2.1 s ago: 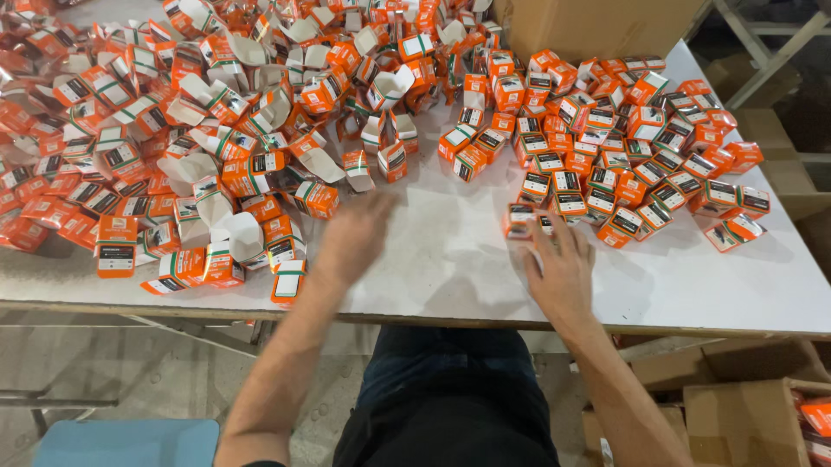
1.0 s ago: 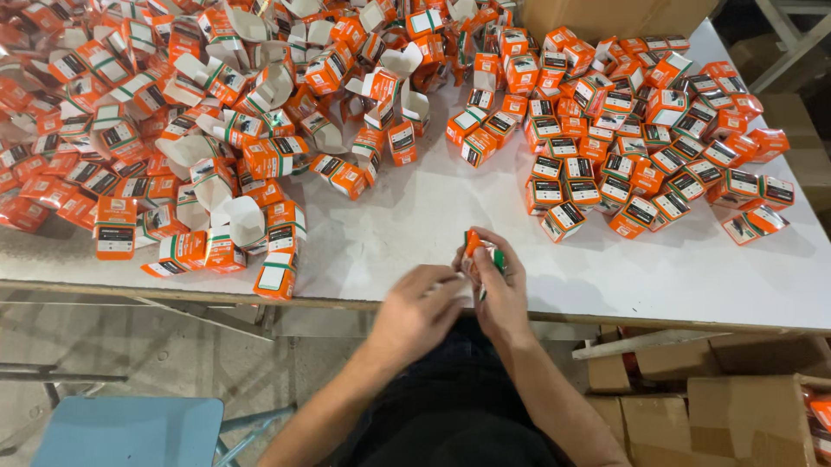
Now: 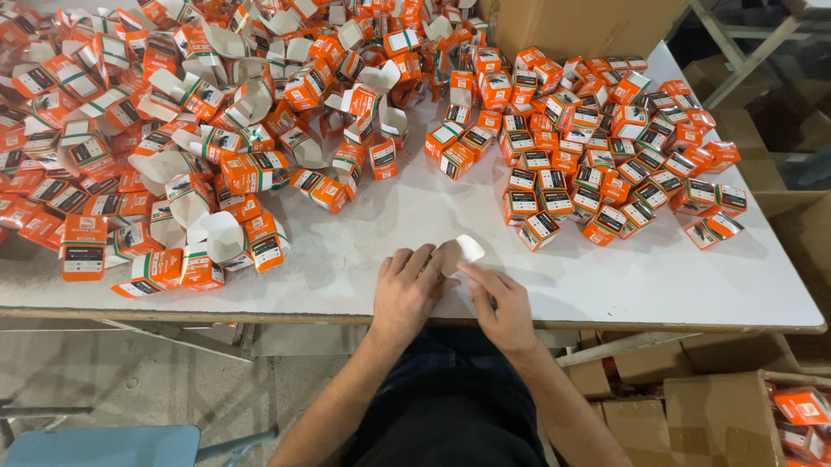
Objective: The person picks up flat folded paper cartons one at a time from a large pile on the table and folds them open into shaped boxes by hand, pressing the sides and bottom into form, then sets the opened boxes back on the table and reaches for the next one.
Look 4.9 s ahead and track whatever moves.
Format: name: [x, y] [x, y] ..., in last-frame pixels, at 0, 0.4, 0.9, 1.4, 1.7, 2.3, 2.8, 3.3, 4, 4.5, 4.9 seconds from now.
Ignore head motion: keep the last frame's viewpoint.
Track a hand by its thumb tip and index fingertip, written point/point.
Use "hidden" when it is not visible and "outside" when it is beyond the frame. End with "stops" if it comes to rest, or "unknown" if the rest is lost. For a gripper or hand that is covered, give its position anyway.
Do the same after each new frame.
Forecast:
orange carton with black label: [454, 259] [462, 282] [464, 284] [455, 277] [455, 275] [456, 275] [459, 276] [463, 274] [465, 284] stops
small orange plastic packet: [485, 274] [494, 279] [480, 268] [486, 284] [480, 258] [466, 275] [459, 283] [462, 274] hidden hidden hidden
left hand: [452, 286]/[443, 247] [438, 303]/[455, 269] [457, 323]/[450, 288] [461, 298]/[458, 254] [464, 301]/[455, 244] [468, 303]/[460, 259] [458, 297]/[454, 263] [458, 297]/[454, 275] [461, 301]/[442, 272] [455, 303]/[456, 291] [448, 312]/[455, 292]
right hand: [471, 281]/[465, 262] [478, 272]/[483, 258] [480, 273]/[486, 263] [484, 307]/[499, 257] [472, 293]/[475, 260] [469, 286]/[465, 264] [464, 294]/[465, 269] [476, 286]/[483, 260] [469, 298]/[466, 271] [470, 305]/[464, 288] [476, 308]/[467, 289]

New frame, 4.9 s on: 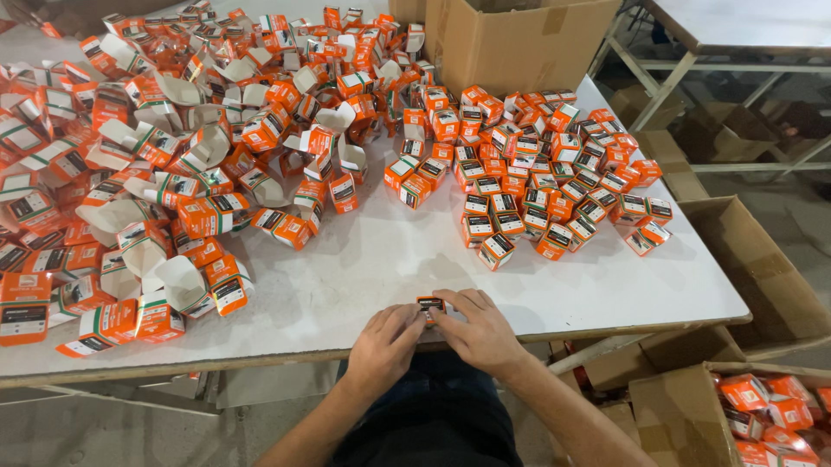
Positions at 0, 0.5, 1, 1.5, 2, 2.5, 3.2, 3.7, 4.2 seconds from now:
orange carton with black label: [430, 309] [474, 242] stops
small orange plastic packet: hidden hidden hidden [421, 244] [408, 301] [437, 329] [448, 332] [455, 326] [433, 314]
orange carton with black label: [343, 193] [343, 193] [343, 193] [343, 193] [352, 194] [390, 303] [421, 305] [415, 303] [415, 293]
left hand: [416, 337]/[421, 316] [397, 245]/[397, 218] [378, 139]/[380, 137] [401, 244]/[405, 239] [351, 209]/[355, 198] [407, 315]/[396, 302] [401, 339]/[415, 319] [393, 333]/[405, 314] [413, 317]/[406, 290]
right hand: [443, 331]/[433, 312] [472, 257]/[479, 235] [464, 303]/[464, 287] [415, 313]/[420, 270] [410, 326]/[411, 313] [441, 323]/[426, 313] [425, 325]/[432, 313] [438, 307]/[432, 287] [429, 321]/[436, 285]

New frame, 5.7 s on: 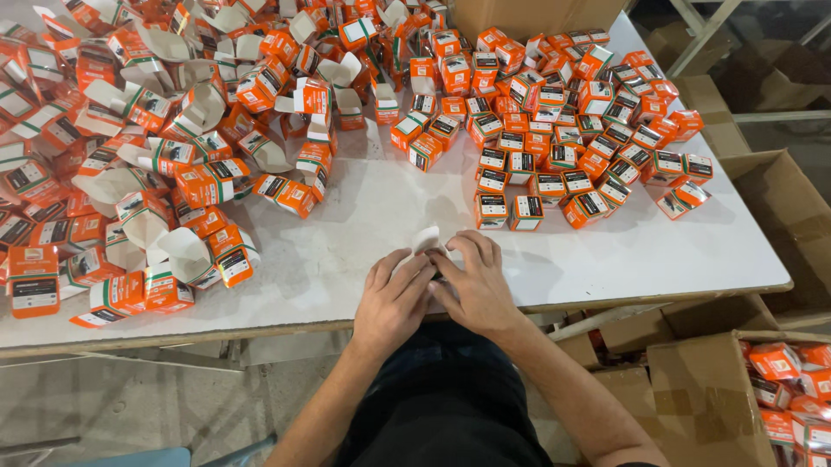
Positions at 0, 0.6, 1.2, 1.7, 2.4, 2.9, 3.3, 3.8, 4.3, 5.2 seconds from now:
orange carton with black label: [428, 253] [433, 262] [438, 270] [443, 263] hidden hidden hidden hidden hidden hidden
small orange plastic packet: hidden hidden hidden hidden hidden hidden hidden hidden [454, 215] [400, 208]
left hand: [426, 290]/[428, 269] [432, 291]/[427, 277] [433, 293]/[419, 271] [431, 297]/[431, 271] [387, 65]/[383, 43] [419, 81]/[411, 33] [406, 99]/[403, 67] [380, 98]/[384, 77] [442, 212]/[446, 200] [435, 353]/[430, 343]
right hand: [430, 287]/[433, 253] [445, 275]/[442, 259] [441, 283]/[435, 263] [454, 279]/[448, 260] [485, 273]/[479, 259] [485, 298]/[487, 290] [476, 298]/[476, 285] [485, 267]/[485, 256] [430, 260]/[443, 211] [396, 230]/[404, 197]

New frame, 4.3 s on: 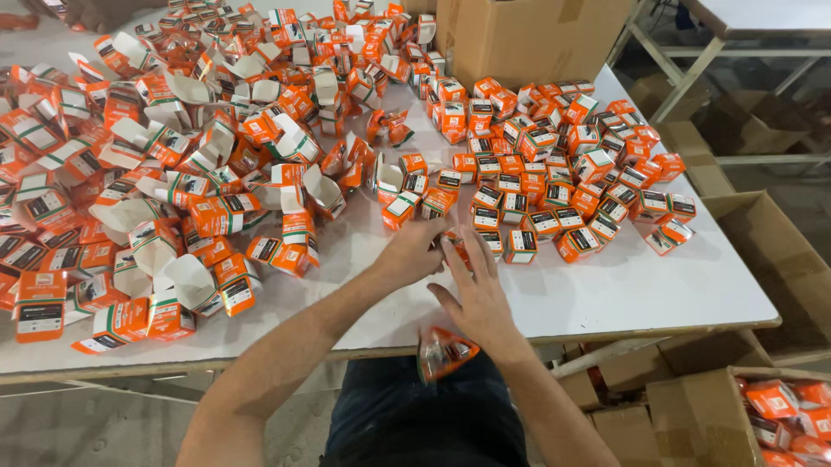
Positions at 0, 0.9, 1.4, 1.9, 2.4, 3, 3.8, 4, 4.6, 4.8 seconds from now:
small orange plastic packet: [454, 246] [403, 239] [441, 304] [497, 265] [455, 317] [466, 312] [442, 302] [435, 300] [430, 303] [425, 299]
small orange plastic packet: [445, 353] hidden hidden [337, 223] stops
orange carton with black label: [400, 209] [400, 209] [376, 202] [414, 234] [424, 308] [426, 303] [416, 294] [418, 298] [418, 292] [418, 290]
left hand: [442, 243]/[447, 232] [436, 385]/[430, 374] [384, 228]/[379, 205] [417, 261]/[404, 237] [438, 338]/[419, 305] [424, 334]/[413, 307] [431, 316]/[425, 282] [434, 316]/[425, 286] [430, 322]/[425, 286] [431, 319]/[416, 290]
right hand: [431, 290]/[445, 241] [399, 260]/[406, 229] [447, 302]/[434, 264] [505, 221]/[500, 209] [433, 321]/[440, 295] [451, 298]/[459, 285] [421, 309]/[429, 292] [438, 326]/[432, 276] [438, 313]/[433, 288] [435, 304]/[432, 288]

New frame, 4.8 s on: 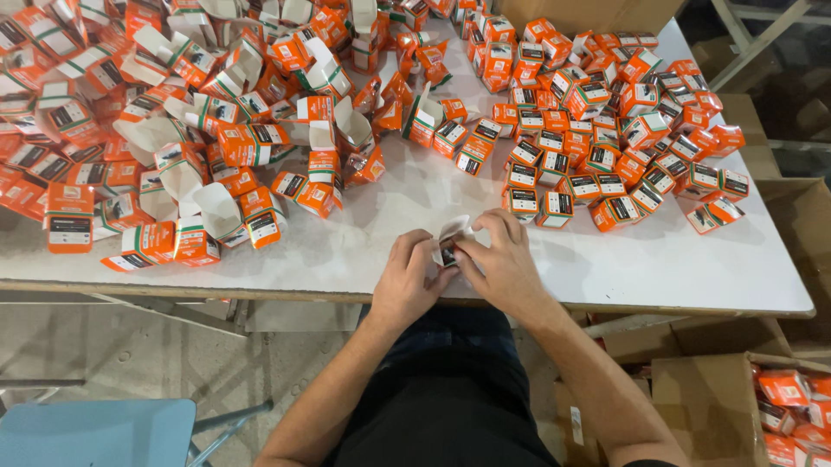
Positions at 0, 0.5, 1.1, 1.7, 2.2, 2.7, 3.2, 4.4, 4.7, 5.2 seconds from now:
small orange plastic packet: [366, 166] [366, 166] [366, 166] [366, 166] [366, 166] [366, 166] [388, 183] [483, 256] [480, 244] [475, 254]
orange carton with black label: [453, 241] [456, 241] [456, 252] [453, 256] [452, 255] [497, 217] hidden hidden hidden hidden
orange carton with black label: [352, 126] [352, 126] [352, 126] [352, 126] [352, 126] [352, 126] [348, 122] [451, 265] [451, 263] [448, 255]
left hand: [453, 274]/[443, 243] [450, 276]/[454, 254] [450, 276]/[447, 264] [450, 277]/[447, 256] [448, 280]/[450, 260] [382, 196]/[370, 175] [372, 161]/[373, 143] [437, 290]/[438, 258] [427, 271]/[426, 264] [444, 276]/[441, 242]
right hand: [459, 259]/[458, 243] [459, 244]/[455, 236] [460, 259]/[469, 236] [455, 269]/[455, 253] [455, 269]/[454, 255] [503, 227]/[512, 207] [404, 206]/[404, 169] [462, 250]/[477, 248] [463, 243]/[478, 231] [466, 266]/[478, 238]

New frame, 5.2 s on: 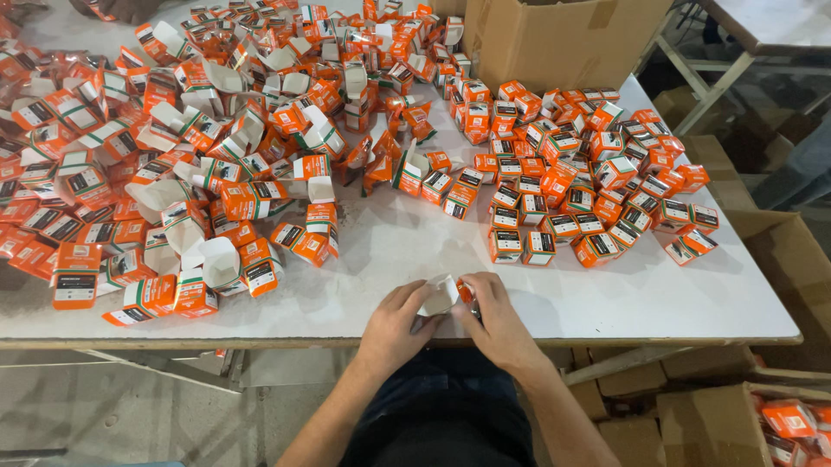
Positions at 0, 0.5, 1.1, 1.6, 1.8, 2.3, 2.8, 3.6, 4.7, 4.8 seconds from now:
small orange plastic packet: [467, 296] [459, 293] [439, 309] [443, 305] [446, 302] hidden hidden hidden hidden hidden
orange carton with black label: [440, 297] [437, 296] [441, 301] [446, 295] [449, 296] [444, 305] [445, 308] [479, 279] hidden hidden
small orange plastic packet: [380, 166] [380, 166] [380, 166] [380, 166] [380, 166] [380, 166] [380, 166] [380, 166] [433, 303] [437, 316]
left hand: [439, 318]/[434, 286] [439, 321]/[430, 276] [443, 329]/[438, 293] [436, 331]/[440, 305] [440, 326]/[444, 307] [438, 328]/[429, 315] [439, 329]/[428, 304] [407, 222]/[405, 207] [331, 193]/[333, 191] [342, 195]/[343, 190]
right hand: [459, 308]/[470, 280] [465, 323]/[450, 295] [444, 306]/[445, 295] [450, 319]/[449, 292] [454, 319]/[471, 283] [456, 315]/[463, 294] [451, 324]/[449, 302] [484, 291]/[490, 275] [430, 311]/[412, 291] [422, 335]/[418, 299]

